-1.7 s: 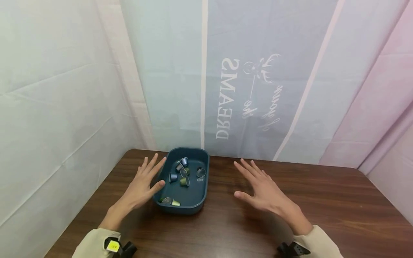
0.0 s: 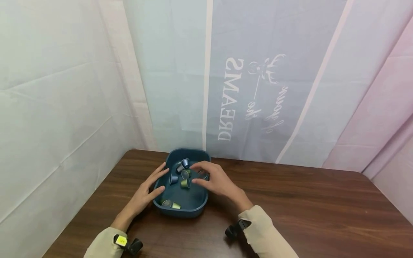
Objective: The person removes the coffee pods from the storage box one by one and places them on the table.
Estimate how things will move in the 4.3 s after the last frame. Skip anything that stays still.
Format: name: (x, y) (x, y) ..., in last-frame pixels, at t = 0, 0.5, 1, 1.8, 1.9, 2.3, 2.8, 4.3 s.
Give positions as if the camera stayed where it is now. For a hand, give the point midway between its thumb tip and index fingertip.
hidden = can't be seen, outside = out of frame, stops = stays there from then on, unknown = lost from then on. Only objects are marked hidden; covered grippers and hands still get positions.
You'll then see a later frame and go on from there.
green coffee pod: (185, 183) (185, 183) (185, 183) (185, 193) (185, 194) (186, 189) (196, 179) (230, 172)
right hand: (193, 176) (188, 183) (186, 186) (184, 196) (184, 196) (184, 192) (195, 180) (233, 172)

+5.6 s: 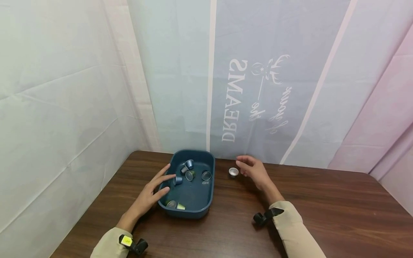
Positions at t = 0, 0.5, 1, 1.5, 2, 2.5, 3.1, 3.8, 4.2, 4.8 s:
green coffee pod: (181, 206) (181, 206) (181, 206) (181, 206) (181, 206) (181, 206) (181, 205) (180, 204) (179, 203) (186, 192)
right hand: (240, 161) (219, 171) (191, 186) (182, 199) (182, 207) (180, 209) (181, 211) (182, 210) (181, 208) (189, 198)

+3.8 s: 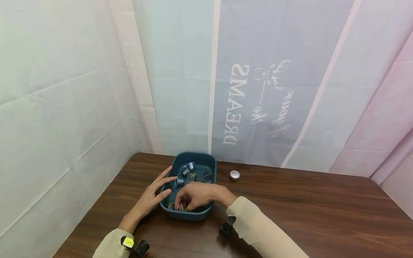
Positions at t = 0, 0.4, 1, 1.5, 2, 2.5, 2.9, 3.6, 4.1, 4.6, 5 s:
green coffee pod: (182, 206) (181, 206) (188, 195) (206, 179) (222, 182) (237, 187) stops
right hand: (184, 212) (182, 210) (190, 200) (208, 184) (224, 186) (239, 192) (240, 193) (241, 192) (242, 191) (244, 186) (230, 182)

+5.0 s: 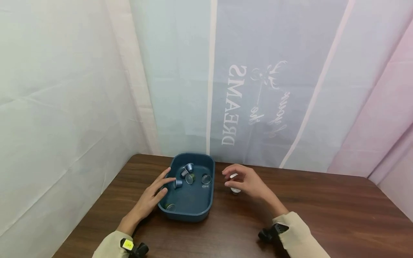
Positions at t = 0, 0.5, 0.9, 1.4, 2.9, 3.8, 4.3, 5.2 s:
green coffee pod: (170, 207) (170, 207) (170, 207) (170, 207) (176, 207) (180, 206) (186, 205) (186, 195)
right hand: (228, 182) (203, 185) (191, 188) (182, 199) (180, 205) (182, 208) (183, 210) (183, 201)

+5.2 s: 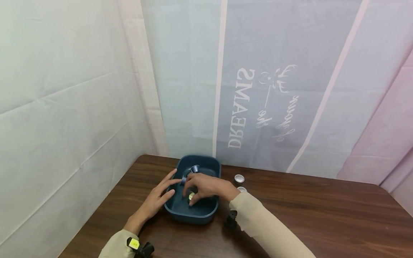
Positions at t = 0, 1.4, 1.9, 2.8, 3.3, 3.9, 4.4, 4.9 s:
green coffee pod: (192, 196) (191, 193) (193, 191) (215, 173) (235, 172) (250, 173) (252, 176) (251, 179)
right hand: (189, 202) (190, 200) (191, 196) (217, 178) (239, 178) (254, 178) (255, 181) (255, 185)

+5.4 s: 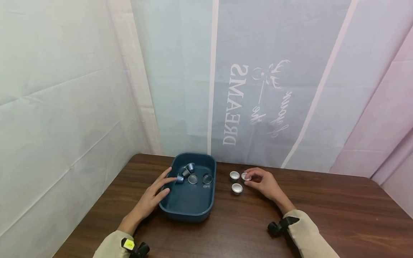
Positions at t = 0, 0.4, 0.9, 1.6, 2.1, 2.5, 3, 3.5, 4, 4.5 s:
right hand: (250, 183) (250, 183) (250, 182) (253, 173) (236, 169) (210, 174) (191, 174) (184, 172) (180, 176) (180, 178)

